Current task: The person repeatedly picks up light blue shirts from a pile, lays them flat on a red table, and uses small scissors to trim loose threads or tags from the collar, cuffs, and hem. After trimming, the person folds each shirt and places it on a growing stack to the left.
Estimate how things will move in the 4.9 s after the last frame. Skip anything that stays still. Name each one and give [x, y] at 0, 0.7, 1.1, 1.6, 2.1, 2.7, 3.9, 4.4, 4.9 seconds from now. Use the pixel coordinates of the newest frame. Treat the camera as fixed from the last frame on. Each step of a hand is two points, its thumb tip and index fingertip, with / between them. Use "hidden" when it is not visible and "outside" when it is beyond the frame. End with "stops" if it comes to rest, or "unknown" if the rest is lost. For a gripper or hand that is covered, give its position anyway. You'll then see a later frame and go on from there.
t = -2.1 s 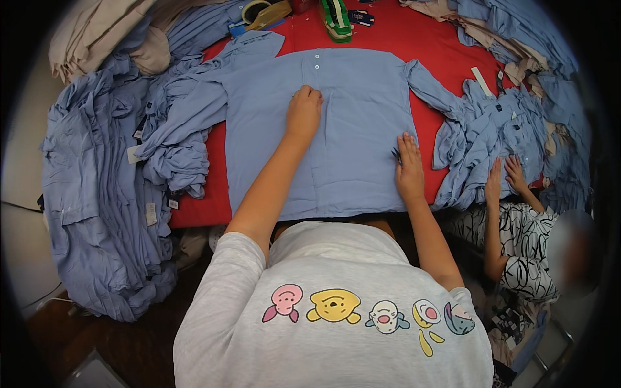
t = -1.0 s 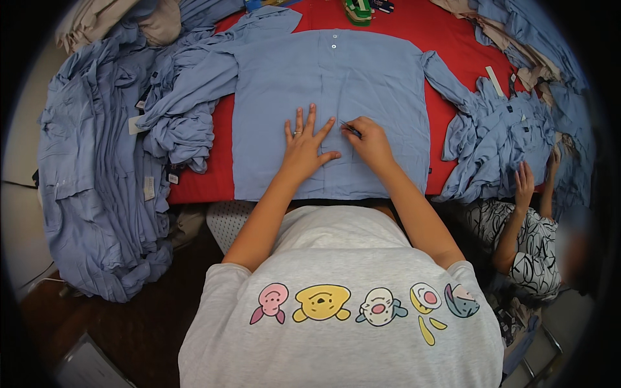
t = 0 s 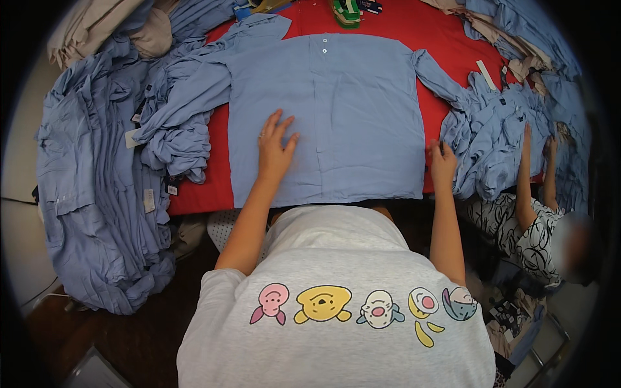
light blue button shirt: [325, 118] [325, 118] [325, 118] [325, 118] [325, 118] [322, 121] [321, 99] [328, 97] [340, 98]
small thread scissors: [441, 147] [324, 136] [447, 126] [339, 135] [367, 108] [419, 125] hidden hidden [438, 135]
left hand: [302, 137]/[294, 117] [289, 142]/[274, 116] [252, 137]/[238, 121] [333, 164]/[313, 120] [332, 163]/[314, 121] [235, 126]/[229, 124] [250, 128]/[247, 130] [216, 111]/[244, 92] [208, 116]/[246, 95]
right hand: [433, 141]/[432, 146] [334, 141]/[338, 134] [441, 124]/[440, 130] [339, 140]/[336, 131] [365, 111]/[372, 107] [414, 126]/[418, 126] [390, 120]/[389, 107] [440, 111]/[439, 120] [446, 112]/[438, 112]

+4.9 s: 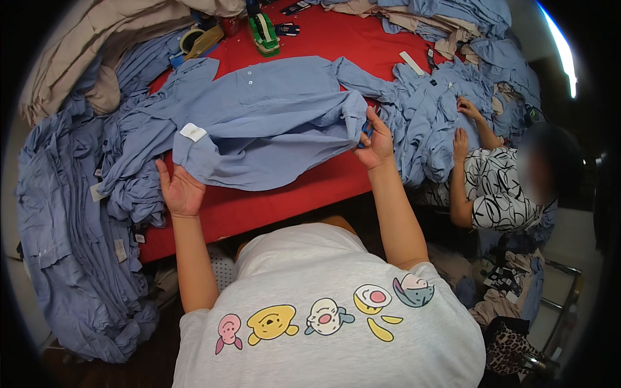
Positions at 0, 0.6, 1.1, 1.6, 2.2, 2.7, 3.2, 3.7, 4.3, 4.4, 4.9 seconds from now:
light blue button shirt: [267, 121] [270, 160] [267, 156] [313, 198] [290, 31] [270, 161] [268, 162] [268, 162] [271, 159] [268, 157] [273, 154]
small thread scissors: [367, 131] [383, 201] [328, 142] [431, 136] [476, 58] [382, 157] [307, 165] [323, 129] hidden hidden hidden
left hand: [159, 161]/[188, 137] [198, 266]/[201, 260] [207, 182]/[201, 186] [178, 242]/[187, 223] [79, 163]/[87, 147] [188, 227]/[187, 226] [247, 189]/[232, 164] [218, 172]/[199, 155] [208, 226]/[194, 227] [212, 218]/[198, 220] [225, 187]/[213, 177]
right hand: [370, 108]/[361, 110] [380, 210]/[374, 210] [319, 145]/[327, 151] [416, 141]/[421, 149] [453, 54]/[453, 51] [374, 158]/[373, 157] [315, 166]/[298, 148] [324, 125]/[318, 111] [373, 168]/[373, 169] [351, 174]/[360, 172] [354, 115]/[356, 108]

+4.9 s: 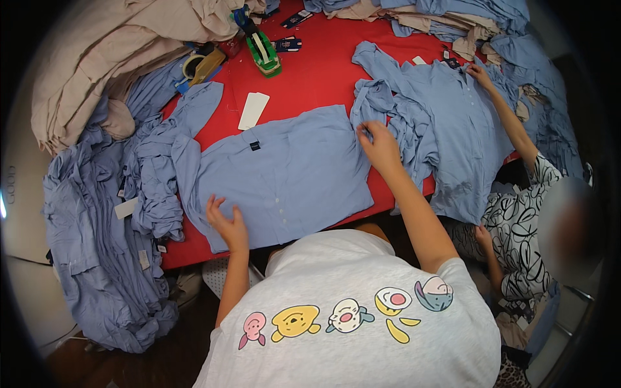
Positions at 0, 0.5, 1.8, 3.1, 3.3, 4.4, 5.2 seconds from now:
light blue button shirt: [279, 177] [285, 184] [280, 182] [266, 128] [234, 6] outside outside
small thread scissors: hidden [351, 153] [401, 121] [370, 14] outside hidden [329, 125]
left hand: [235, 209]/[223, 200] [298, 137]/[296, 129] [295, 217]/[285, 191] [96, 201]/[114, 167] [91, 98]/[113, 61] [318, 118]/[319, 113] [64, 193]/[77, 190]
right hand: [361, 134]/[364, 126] [351, 157]/[350, 149] [396, 117]/[385, 116] [354, 17]/[346, 24] outside [495, 15]/[493, 10] [324, 97]/[311, 98]

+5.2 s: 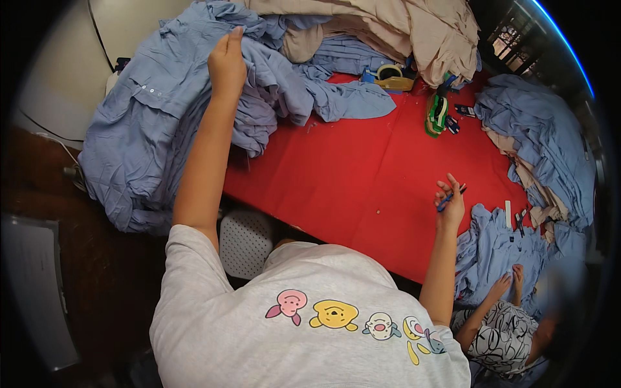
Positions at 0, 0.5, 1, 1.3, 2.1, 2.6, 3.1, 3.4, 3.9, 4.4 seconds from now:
light blue button shirt: [267, 78] [327, 88] [418, 128] [414, 271] [372, 194] [375, 193] [429, 267] [471, 296] [512, 246] [384, 229]
crumpled light blue shirt: [254, 121] [320, 162] [293, 183] [298, 146] [271, 121] stops
small thread scissors: [445, 201] [394, 121] hidden hidden [497, 237] [409, 239] hidden hidden hidden [428, 310]
left hand: [237, 30]/[243, 44] outside [276, 76]/[277, 76] [334, 222]/[347, 198] [312, 155]/[309, 147] [310, 196]/[298, 185] [259, 155]/[286, 150] [151, 55]/[264, 30] outside [259, 228]/[263, 227]
right hand: [458, 183]/[448, 175] [377, 117]/[378, 120] unknown

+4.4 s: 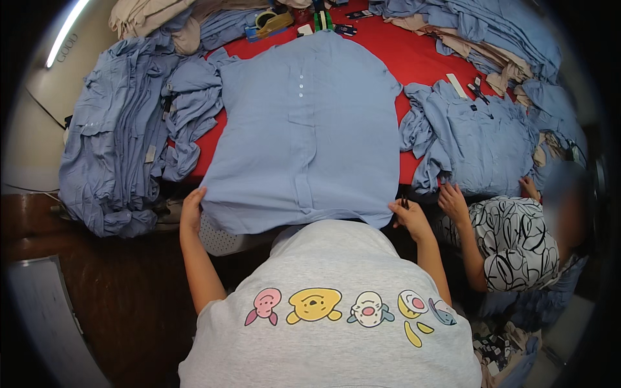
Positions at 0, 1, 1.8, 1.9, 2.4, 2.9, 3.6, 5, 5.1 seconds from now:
light blue button shirt: [306, 136] [299, 124] [303, 121] [305, 121] [310, 124] [308, 122] [313, 121] [288, 121] [289, 120]
small thread scissors: [405, 203] [402, 139] hidden hidden hidden hidden hidden [343, 133] [347, 136]
left hand: [202, 187]/[208, 187] [222, 155]/[215, 153] [348, 128]/[345, 92] [349, 129]/[346, 91] [349, 126]/[341, 87] [343, 130]/[337, 85] [336, 131]/[333, 85] [297, 159]/[307, 137] [297, 159]/[307, 137]
right hand: [391, 205]/[393, 210] [390, 137]/[394, 145] [394, 108]/[407, 109] [409, 115]/[424, 116] [421, 91]/[431, 87] [372, 117]/[371, 97] [415, 110]/[420, 102] [344, 135]/[343, 116] [349, 133]/[351, 115]

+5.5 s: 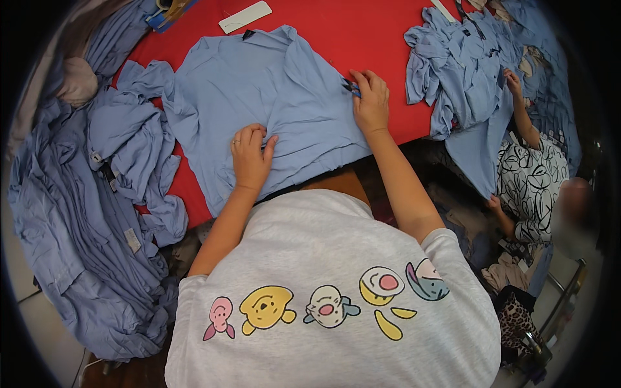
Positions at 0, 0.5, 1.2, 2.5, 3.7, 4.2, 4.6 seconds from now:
light blue button shirt: [270, 112] [265, 115] [266, 111] [279, 111] [272, 115] [288, 107] [286, 102]
small thread scissors: [351, 88] [342, 96] [383, 84] [415, 87] [410, 94] [486, 57] [381, 106]
left hand: [274, 136]/[263, 132] [250, 173]/[238, 168] [245, 145]/[242, 130] [342, 109]/[340, 94] [324, 110]/[349, 104] [206, 137]/[204, 135] [193, 123]/[202, 123]
right hand: [359, 91]/[354, 72] [349, 91]/[338, 72] [372, 86]/[367, 79] [405, 90]/[395, 92] [399, 94]/[390, 93] [489, 37]/[479, 24] [374, 113]/[363, 112]

